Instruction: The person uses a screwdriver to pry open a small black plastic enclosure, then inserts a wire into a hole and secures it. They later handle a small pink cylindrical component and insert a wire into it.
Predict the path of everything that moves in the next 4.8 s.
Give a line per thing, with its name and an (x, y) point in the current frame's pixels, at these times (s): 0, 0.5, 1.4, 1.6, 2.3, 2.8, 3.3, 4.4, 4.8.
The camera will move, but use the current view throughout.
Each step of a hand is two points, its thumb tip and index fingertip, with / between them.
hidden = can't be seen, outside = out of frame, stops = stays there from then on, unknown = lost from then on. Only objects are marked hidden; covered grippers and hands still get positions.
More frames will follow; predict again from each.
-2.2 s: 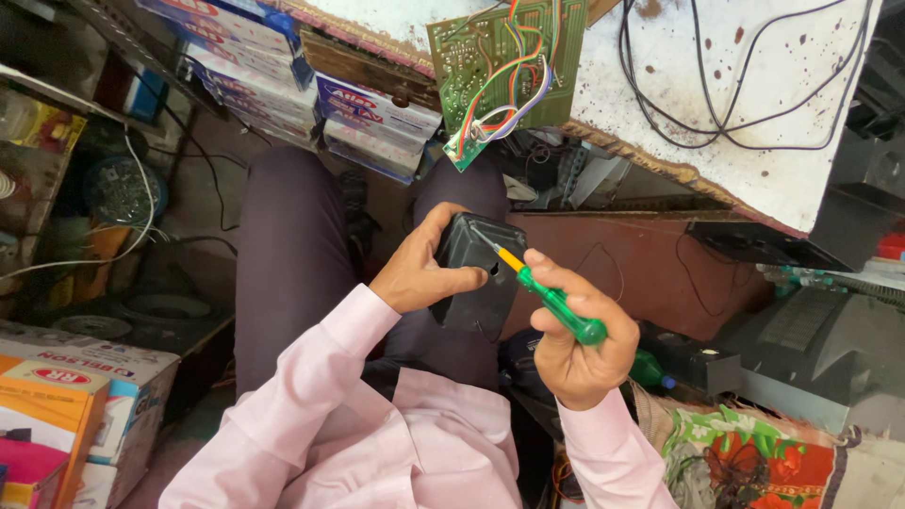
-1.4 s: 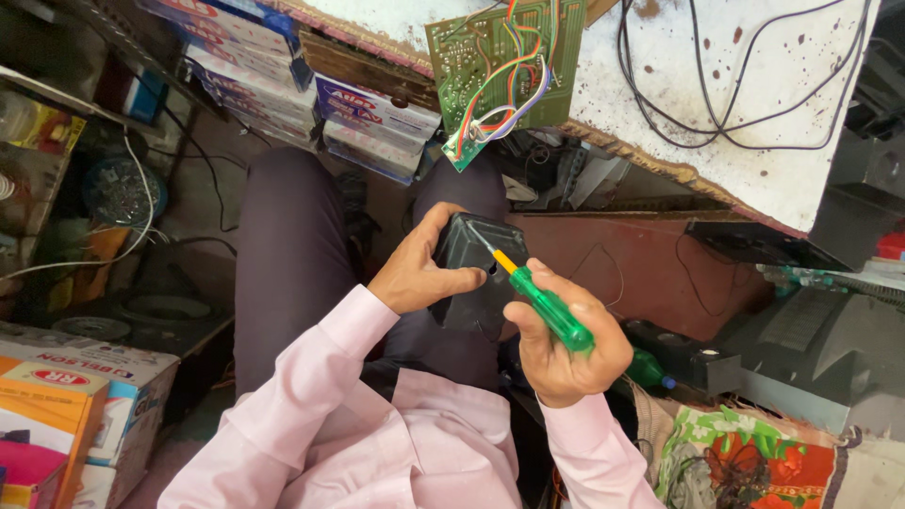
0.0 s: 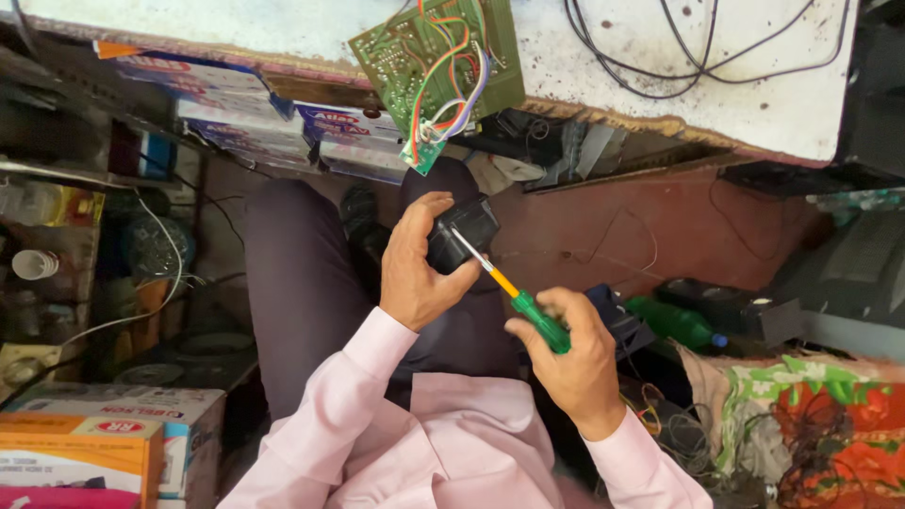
green-handled screwdriver: (519, 300) (467, 300) (355, 366) (349, 380) (473, 465) (522, 490) outside (524, 415) (531, 400)
small black speaker with black cord: (462, 235) (415, 222) (301, 290) (295, 301) (415, 405) (474, 422) (442, 440) (388, 369) (396, 375)
left hand: (475, 256)/(448, 202) (432, 247)/(407, 187) (318, 314)/(287, 250) (317, 330)/(285, 265) (432, 429)/(406, 376) (489, 443)/(469, 391) (458, 461)/(436, 409) (363, 342)/(366, 332) (368, 361)/(372, 330)
right hand: (514, 320)/(545, 295) (470, 303)/(463, 321) (337, 382)/(351, 372) (338, 390)/(336, 394) (469, 496)/(483, 461) (523, 507)/(517, 476) (512, 503)/outside (486, 416)/(481, 408) (489, 410)/(488, 399)

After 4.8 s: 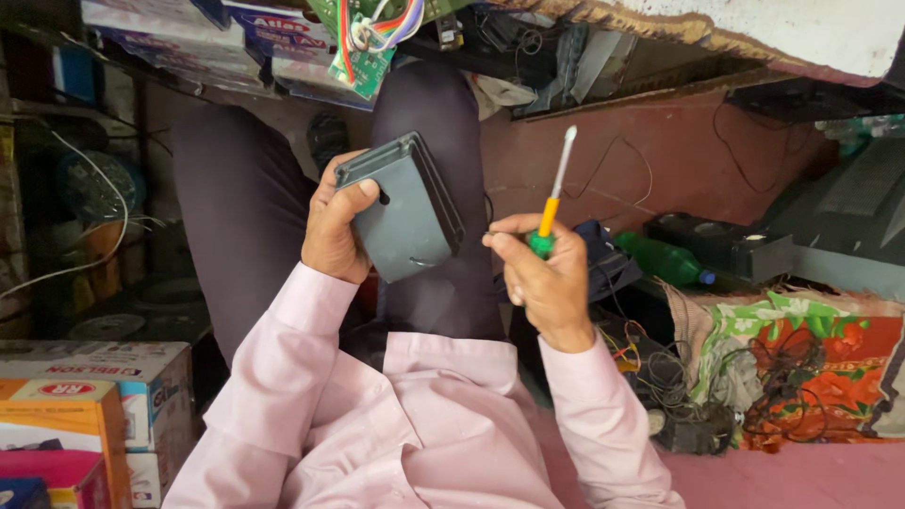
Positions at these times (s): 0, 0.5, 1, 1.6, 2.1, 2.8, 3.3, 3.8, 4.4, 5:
green-handled screwdriver: (546, 226) (533, 192) (553, 185) (574, 174) (592, 144) (599, 184) (599, 193) (566, 155) (574, 92) (575, 82)
small black speaker with black cord: (402, 205) (429, 198) (458, 196) (475, 175) (459, 156) (418, 142) (430, 152) (399, 128) (377, 80) (382, 63)
left hand: (370, 185)/(373, 157) (405, 176)/(402, 144) (439, 173)/(433, 143) (455, 150)/(447, 123) (433, 129)/(430, 106) (389, 112)/(389, 92) (402, 124)/(399, 104) (371, 95)/(369, 76) (346, 45)/(345, 28) (350, 23)/(350, 8)
right hand: (501, 239)/(500, 230) (497, 227)/(498, 224) (522, 224)/(522, 220) (538, 206)/(533, 207) (593, 180)/(601, 142) (622, 212)/(667, 173) (606, 215)/(648, 183) (588, 169)/(630, 133) (629, 87)/(660, 67) (653, 57)/(663, 48)

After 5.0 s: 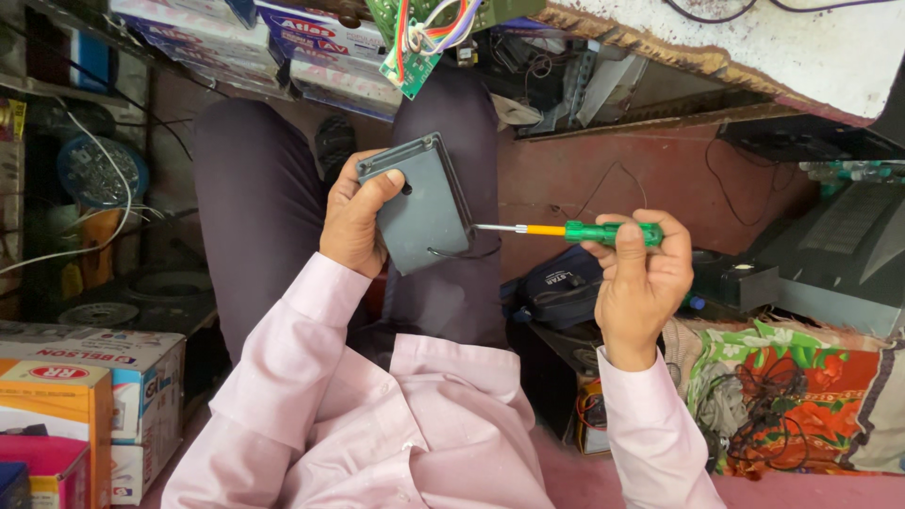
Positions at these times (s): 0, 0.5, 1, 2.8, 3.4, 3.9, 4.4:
green-handled screwdriver: (571, 230) (573, 209) (627, 213) (700, 180) (712, 144) hidden hidden
small black speaker with black cord: (417, 202) (430, 176) (449, 166) (531, 147) (571, 126) (600, 71) (647, 55)
left hand: (394, 175)/(394, 158) (405, 149)/(403, 132) (428, 135)/(425, 119) (518, 118)/(506, 101) (564, 94)/(542, 82) (602, 44)/(574, 37) (646, 15)/(615, 8)
right hand: (632, 227)/(640, 214) (632, 200)/(628, 197) (663, 229)/(703, 206) (702, 200)/(757, 185) (734, 153)/(773, 128) unknown

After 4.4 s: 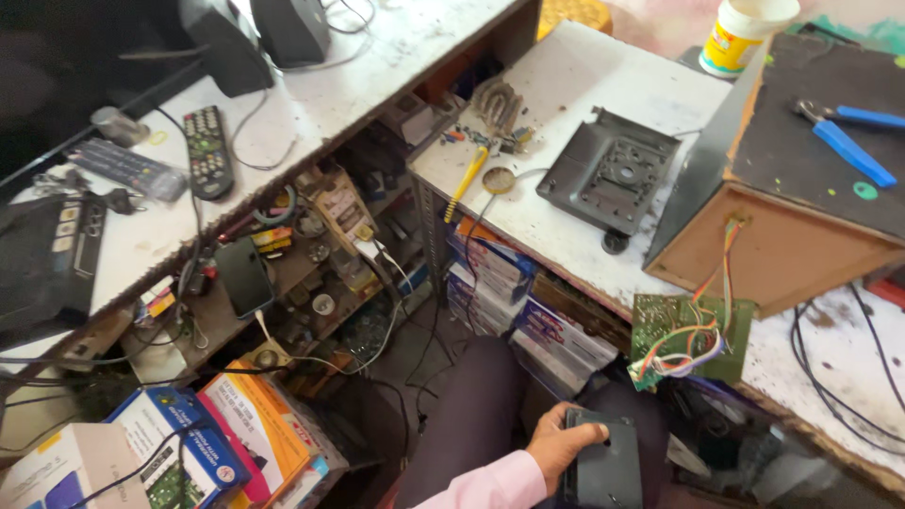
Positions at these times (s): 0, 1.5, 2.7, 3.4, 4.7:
green-handled screwdriver: hidden (654, 482) (651, 492) (656, 497) outside
small black speaker with black cord: (604, 458) (577, 442) (575, 447) (577, 451) (595, 454)
left hand: (601, 430)/(591, 417) (577, 412)/(572, 401) (575, 417)/(571, 407) (577, 422)/(573, 411) (567, 412)/(599, 414)
right hand: (660, 503)/(679, 496) (651, 498)/(674, 503) outside outside outside

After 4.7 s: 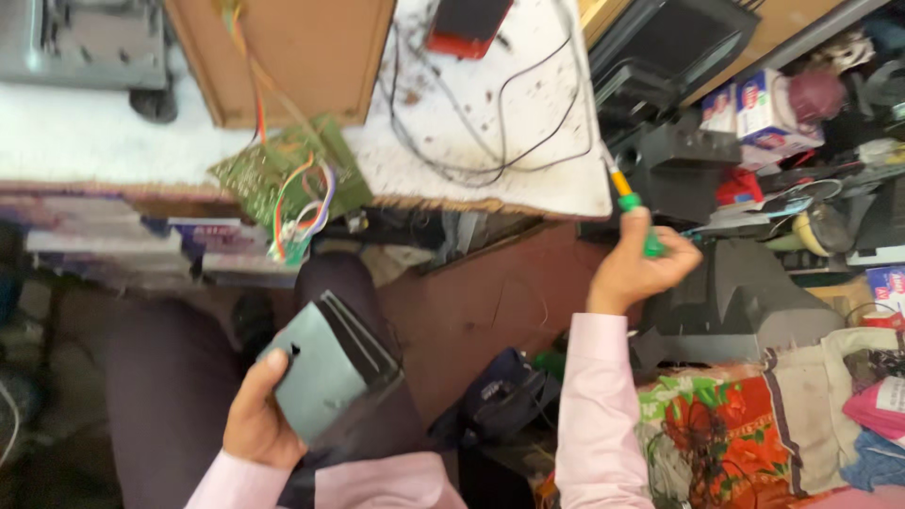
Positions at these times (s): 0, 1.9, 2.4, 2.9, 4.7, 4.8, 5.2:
green-handled screwdriver: (629, 202) (581, 140) stops
right hand: (639, 212)/(659, 237) (492, 251)/(496, 259) outside unknown

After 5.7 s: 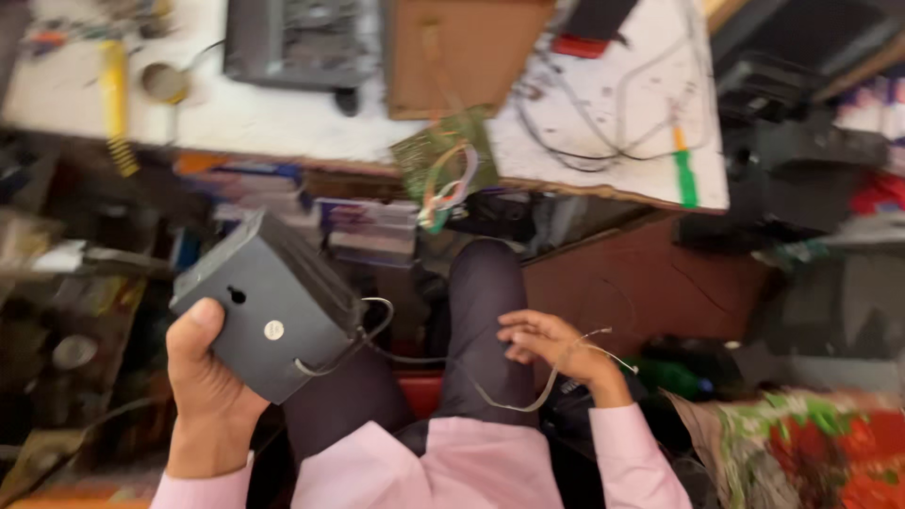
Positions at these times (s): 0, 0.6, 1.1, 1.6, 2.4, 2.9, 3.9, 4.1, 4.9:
green-handled screwdriver: (682, 158) (697, 155) (653, 303) (553, 308) (547, 319) (560, 305) (589, 323) (600, 314) (581, 331)
small black speaker with round sticker and pale wire: (269, 307) (452, 294) (468, 320) (475, 328) (489, 330) (500, 328) (523, 331) (525, 332) (507, 322)
left hand: (200, 301)/(245, 251) (437, 284)/(440, 261) (462, 308)/(459, 279) (469, 320)/(466, 287) (486, 323)/(482, 290) (495, 320)/(489, 289) (522, 326)/(513, 292) (526, 328)/(515, 295) (523, 343)/(501, 294)
right hand: (514, 344)/(502, 332) (703, 185)/(721, 183) (676, 286)/(714, 267) (560, 305)/(594, 286) (564, 329)/(566, 319) (587, 311)/(584, 295) (610, 339)/(616, 316) (621, 315)/(626, 293) (618, 332)/(612, 318)

